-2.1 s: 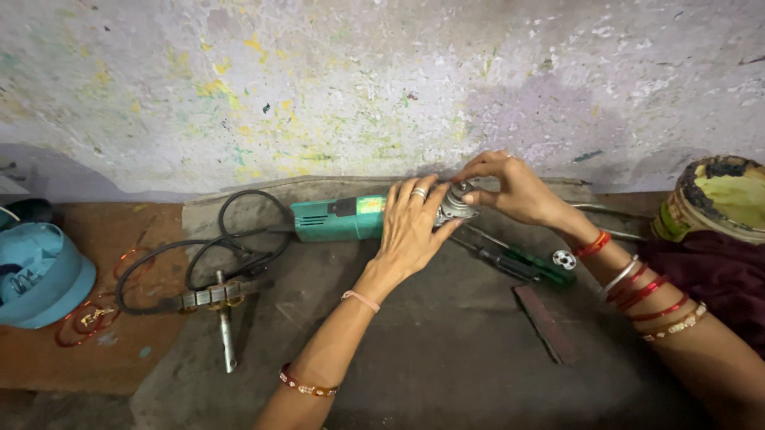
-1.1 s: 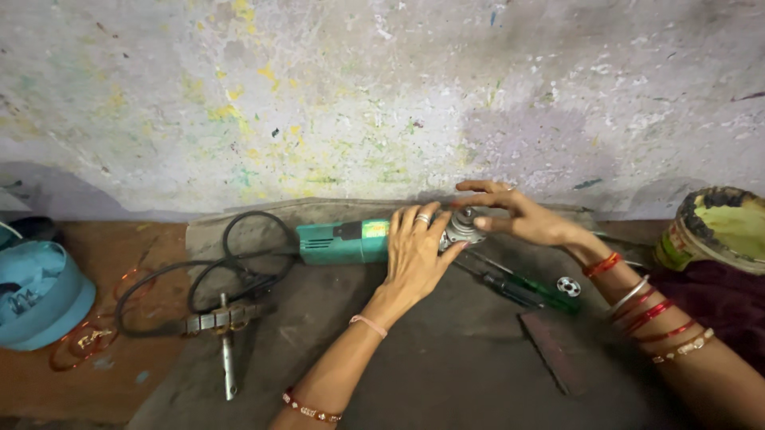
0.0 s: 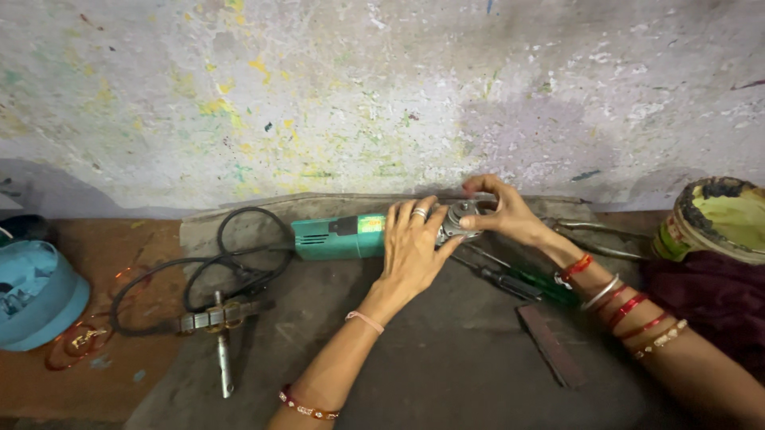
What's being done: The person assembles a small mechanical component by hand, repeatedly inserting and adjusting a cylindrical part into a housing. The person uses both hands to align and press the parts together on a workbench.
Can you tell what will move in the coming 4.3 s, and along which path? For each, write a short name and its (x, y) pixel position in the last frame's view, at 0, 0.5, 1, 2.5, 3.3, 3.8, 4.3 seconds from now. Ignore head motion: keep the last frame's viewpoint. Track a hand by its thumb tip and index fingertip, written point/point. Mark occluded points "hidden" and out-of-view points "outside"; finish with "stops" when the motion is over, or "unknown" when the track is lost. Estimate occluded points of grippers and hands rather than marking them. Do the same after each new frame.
right hand: (463, 224)/(463, 186) (465, 211)/(458, 189) (466, 217)/(456, 195) (470, 220)/(447, 203) (467, 219)/(450, 206) (471, 221)/(449, 202) (463, 221)/(452, 189)

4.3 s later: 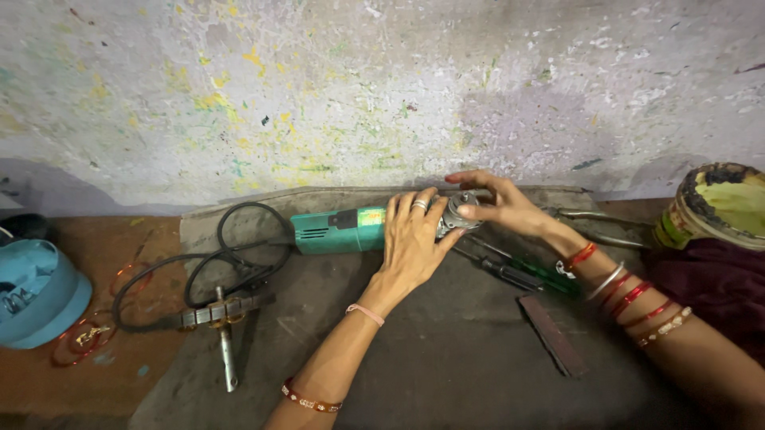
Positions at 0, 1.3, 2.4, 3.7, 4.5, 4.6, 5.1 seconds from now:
left hand: (461, 230)/(442, 196) (470, 216)/(464, 193) (465, 225)/(435, 165) stops
right hand: (463, 213)/(451, 181) (496, 216)/(463, 183) (470, 207)/(447, 190) (471, 211)/(452, 188) (469, 216)/(450, 200) (466, 219)/(453, 201) (466, 213)/(450, 196)

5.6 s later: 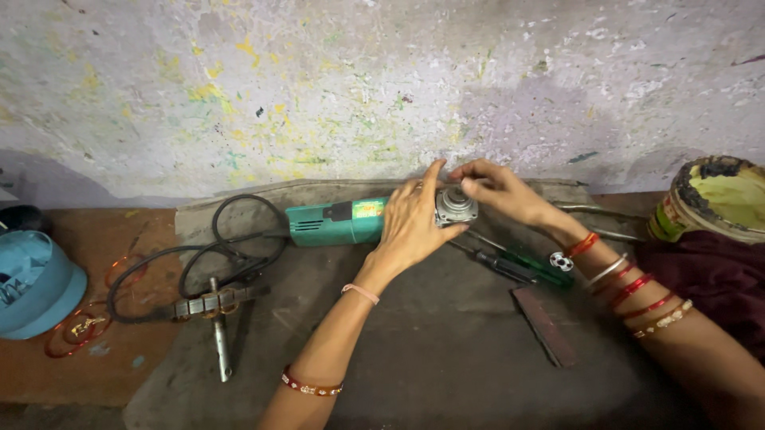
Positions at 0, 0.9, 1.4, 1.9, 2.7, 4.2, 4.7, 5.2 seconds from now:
right hand: (462, 187)/(451, 177) (468, 231)/(447, 185) (467, 204)/(445, 185) (460, 210)/(443, 190) (469, 214)/(446, 198) (443, 200)/(471, 184) (466, 210)/(441, 195) (435, 195)/(470, 186)

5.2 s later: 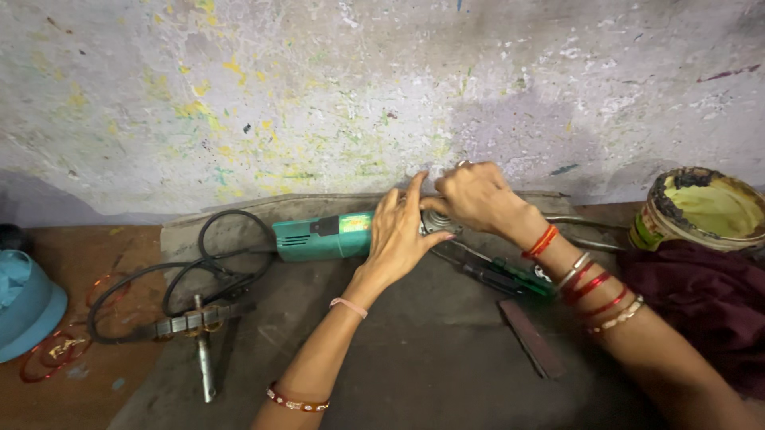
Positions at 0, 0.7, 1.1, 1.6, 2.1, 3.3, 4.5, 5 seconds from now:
right hand: (421, 206)/(455, 197) (446, 222)/(430, 208) (430, 223)/(449, 198) (450, 225)/(428, 203) (435, 222)/(444, 189) (449, 225)/(434, 204) (454, 219)/(428, 203) (439, 223)/(446, 200)

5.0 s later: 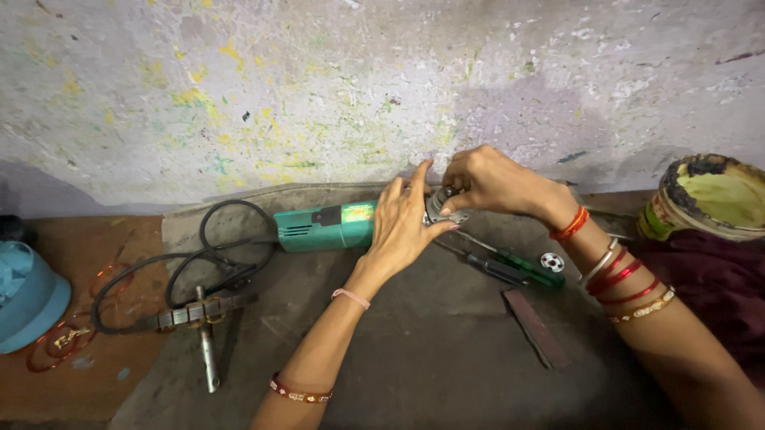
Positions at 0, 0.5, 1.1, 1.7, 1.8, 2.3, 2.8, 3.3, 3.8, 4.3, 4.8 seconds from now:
round grey metal flange: (451, 192) (463, 161) (450, 192) stops
right hand: (444, 212)/(452, 189) (465, 182)/(448, 152) (458, 207)/(431, 190) (451, 214)/(433, 192) (451, 214)/(431, 192) (454, 208)/(438, 187) (451, 211)/(453, 187) (450, 216)/(439, 181) (466, 226)/(431, 172) (458, 210)/(430, 190) (452, 211)/(440, 183)

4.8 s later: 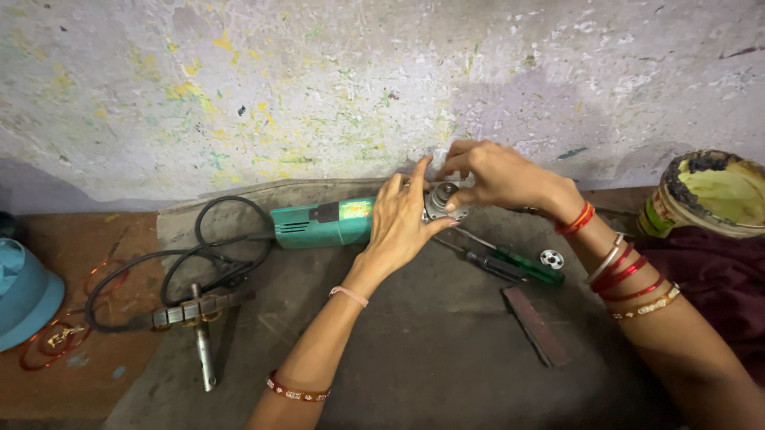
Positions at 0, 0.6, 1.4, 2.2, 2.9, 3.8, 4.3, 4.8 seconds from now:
shiny silver lock nut with holes: (551, 259) (551, 259) (551, 259) (551, 259) (551, 259) (551, 259) (501, 220) (448, 179)
left hand: (454, 225)/(425, 154) (454, 225)/(425, 153) (452, 224)/(424, 155) (453, 224)/(425, 154) (455, 224)/(425, 155) (454, 224)/(430, 158) (454, 226)/(431, 164) (457, 225)/(437, 185)
right hand: (452, 208)/(440, 179) (444, 210)/(448, 187) (436, 208)/(458, 179) (444, 208)/(450, 190) (459, 202)/(436, 188) (538, 230)/(511, 221) (559, 258)/(532, 253) (462, 176)/(456, 163)

